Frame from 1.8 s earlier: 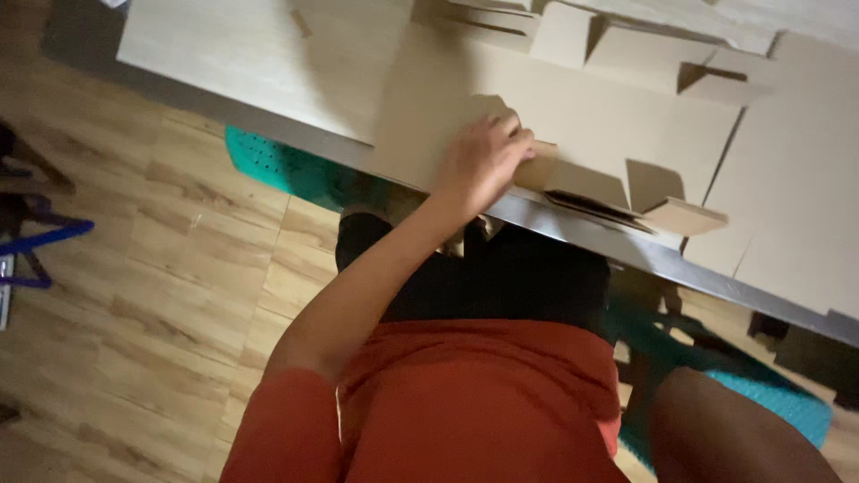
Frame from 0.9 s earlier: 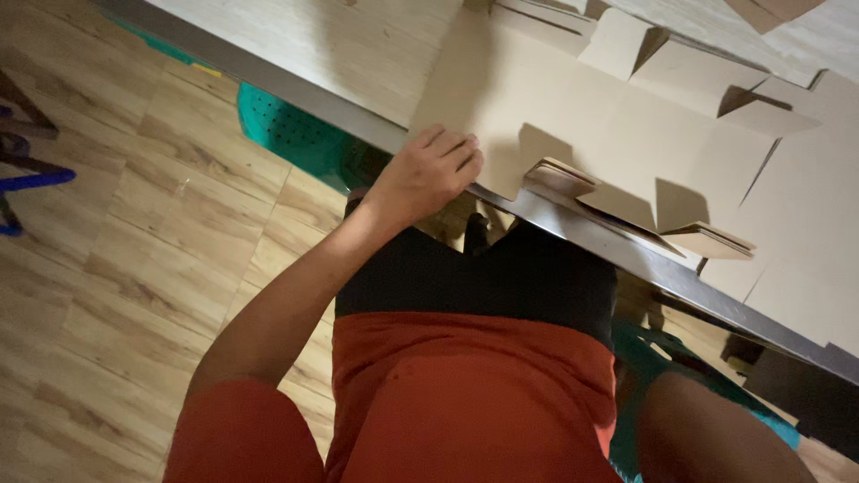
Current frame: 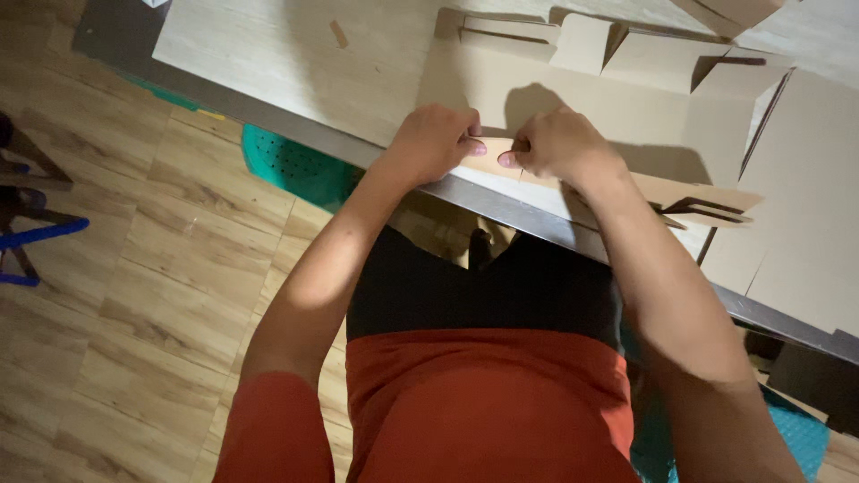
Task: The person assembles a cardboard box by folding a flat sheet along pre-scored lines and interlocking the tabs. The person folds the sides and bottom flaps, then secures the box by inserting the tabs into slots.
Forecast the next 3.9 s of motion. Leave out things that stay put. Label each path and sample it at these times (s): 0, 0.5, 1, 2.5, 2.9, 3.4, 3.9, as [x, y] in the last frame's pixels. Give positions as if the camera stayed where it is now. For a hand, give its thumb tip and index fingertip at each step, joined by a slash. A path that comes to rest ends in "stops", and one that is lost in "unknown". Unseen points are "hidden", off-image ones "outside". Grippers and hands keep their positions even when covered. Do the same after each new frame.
large creased cardboard sheet: [597, 121] [596, 119] [599, 123] [677, 261] [849, 347] outside outside
left hand: [473, 145]/[471, 137] [414, 168]/[427, 146] [436, 123]/[420, 112] [571, 293]/[562, 264] [771, 318]/[788, 297] [764, 284]/[753, 250] [770, 350]/[757, 315]
right hand: [512, 157]/[518, 159] [496, 161]/[536, 141] [496, 156]/[535, 140] outside outside outside [765, 356]/[784, 350]

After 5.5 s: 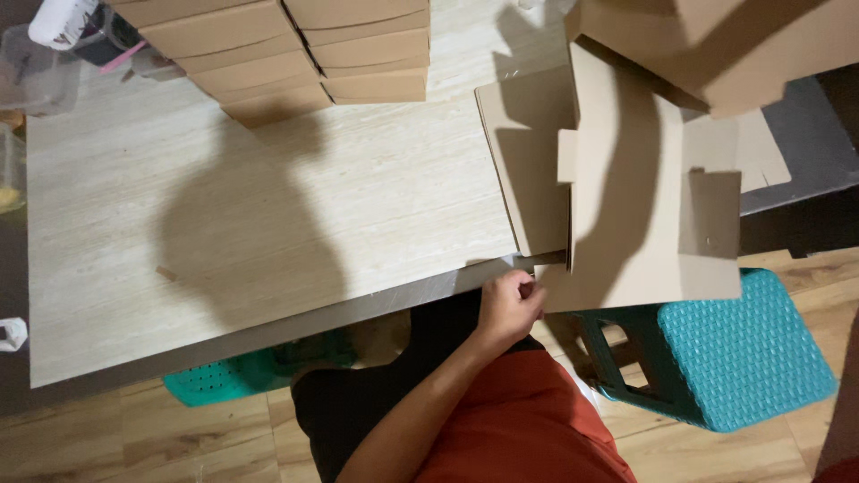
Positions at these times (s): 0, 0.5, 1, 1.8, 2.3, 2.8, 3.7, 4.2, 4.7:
brown cardboard box with hinged lid: hidden hidden [753, 136] [362, 333] [392, 301] [357, 318] [317, 361] [323, 346] [330, 347]
left hand: [539, 287]/[539, 293] [544, 285]/[545, 290] [527, 260]/[529, 221] [367, 373]/[325, 336] [388, 355]/[386, 359] [376, 377]/[376, 374] [392, 375]/[395, 381] [395, 359]/[397, 352] [378, 349]/[383, 347]

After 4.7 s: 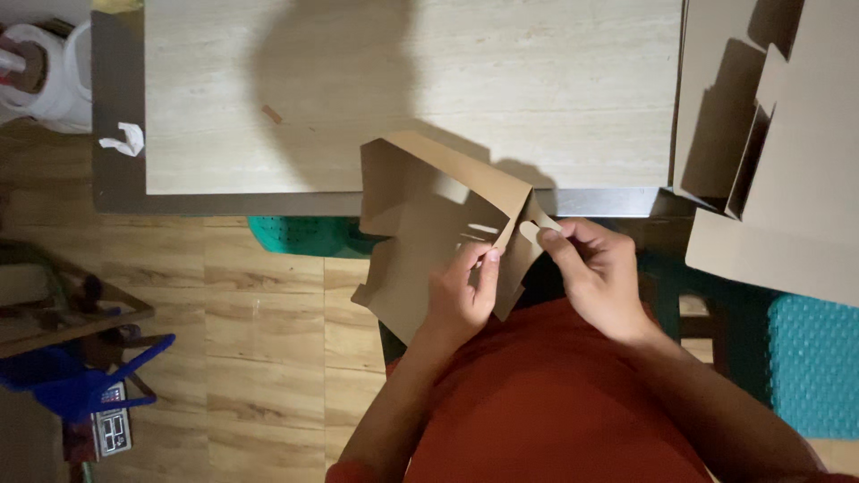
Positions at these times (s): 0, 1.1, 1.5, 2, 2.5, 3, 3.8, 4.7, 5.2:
brown cardboard box with hinged lid: [443, 235] [448, 226] [448, 227] [427, 207] [441, 186] [443, 192] [435, 178] [440, 183] [438, 192]
left hand: [492, 252]/[497, 251] [518, 254]/[524, 237] [512, 253]/[521, 242] [474, 179]/[471, 176] [510, 277]/[506, 245] [488, 261]/[480, 267] [481, 207]/[480, 209] [481, 213]/[482, 214] [489, 214]/[486, 215]
right hand: [550, 232]/[541, 251] [534, 223]/[537, 245] [522, 233]/[529, 241] [504, 279]/[525, 282] [509, 254]/[523, 272] [530, 177]/[545, 197] [501, 216]/[500, 219] [499, 222]/[493, 227] [498, 220]/[498, 218]

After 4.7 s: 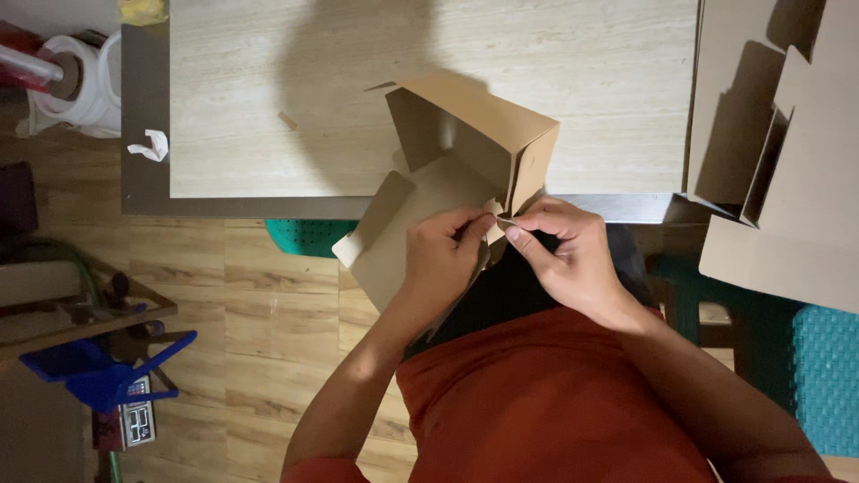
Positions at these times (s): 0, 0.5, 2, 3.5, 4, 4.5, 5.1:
brown cardboard box with hinged lid: [450, 188] [448, 197] [456, 164] [443, 146] [435, 134] [435, 137] [443, 137]
left hand: [490, 218]/[492, 218] [498, 219]/[496, 220] [447, 265]/[448, 231] [470, 241]/[466, 246] [476, 236]/[473, 243] [485, 242]/[487, 242] [488, 247]/[486, 252]
right hand: [508, 227]/[502, 232] [507, 225]/[507, 223] [504, 239]/[510, 238] [508, 238]/[514, 250] [490, 233]/[491, 244] [494, 241]/[492, 246] [495, 244]/[503, 254]

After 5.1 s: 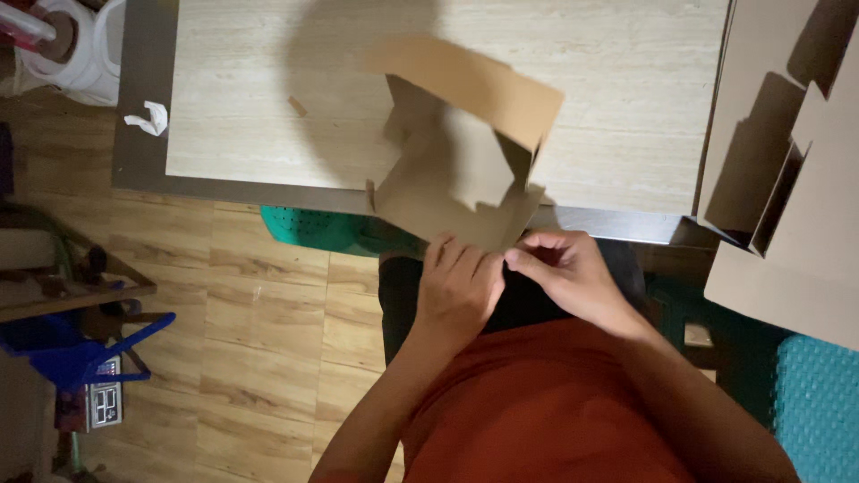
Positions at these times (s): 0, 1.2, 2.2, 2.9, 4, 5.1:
brown cardboard box with hinged lid: [463, 141] [520, 148] [511, 149] [494, 144] [470, 125] [476, 142]
left hand: [498, 256]/[496, 262] [394, 178]/[427, 153] [477, 235]/[482, 236] [531, 224]/[510, 239] [528, 201]/[518, 196] [537, 209]/[531, 196]
right hand: [505, 254]/[513, 265] [624, 173]/[621, 131] [600, 173]/[605, 173] [595, 164]/[595, 169] [547, 198]/[547, 211] [547, 210]/[542, 216]

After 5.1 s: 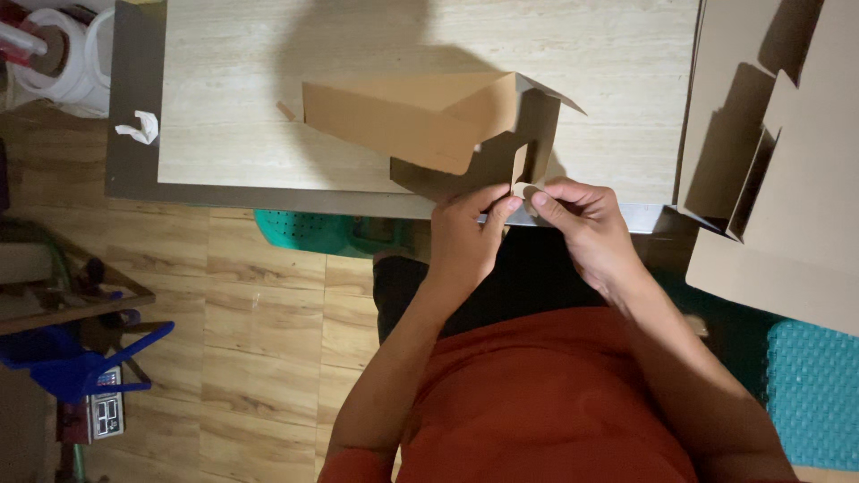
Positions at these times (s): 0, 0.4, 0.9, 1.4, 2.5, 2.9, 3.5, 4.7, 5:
brown cardboard box with hinged lid: [456, 134] [464, 132] [477, 125] [497, 108] [523, 100] [502, 106] [504, 140] [478, 195] [471, 189]
left hand: [519, 199]/[513, 186] [520, 208]/[520, 192] [537, 231]/[531, 195] [499, 219]/[503, 208] [501, 232]/[507, 232] [512, 218]/[524, 207] [603, 185]/[558, 169] [526, 201]/[520, 170] [502, 209]/[516, 173]
right hand: [529, 199]/[524, 205] [531, 202]/[525, 216] [540, 197]/[540, 229] [567, 174]/[598, 149] [588, 126]/[593, 118] [559, 178]/[588, 173] [592, 178]/[592, 190] [575, 173]/[575, 180] [584, 160]/[575, 179]

